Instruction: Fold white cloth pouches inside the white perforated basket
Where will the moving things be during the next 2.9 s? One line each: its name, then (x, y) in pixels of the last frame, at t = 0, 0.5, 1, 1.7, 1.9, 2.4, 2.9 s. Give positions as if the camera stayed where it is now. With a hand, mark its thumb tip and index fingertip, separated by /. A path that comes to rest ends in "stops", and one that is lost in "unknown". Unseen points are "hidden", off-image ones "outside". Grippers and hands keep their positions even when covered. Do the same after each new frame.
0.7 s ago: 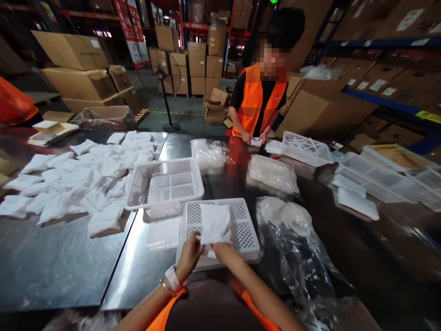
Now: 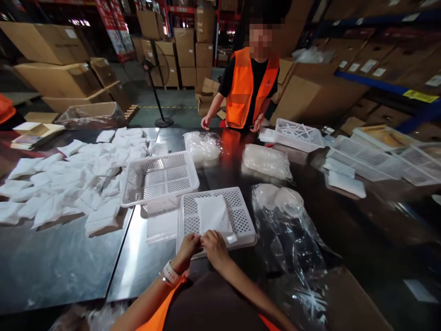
white cloth pouch: (214, 217) (212, 222) (210, 227) (214, 229) (214, 231) (214, 229) (214, 215)
right hand: (202, 242)/(202, 243) (275, 247)/(267, 251) (289, 295)/(286, 293) (229, 238)/(222, 235) (230, 238)/(221, 237) (230, 234)/(220, 232) (232, 218)/(230, 227)

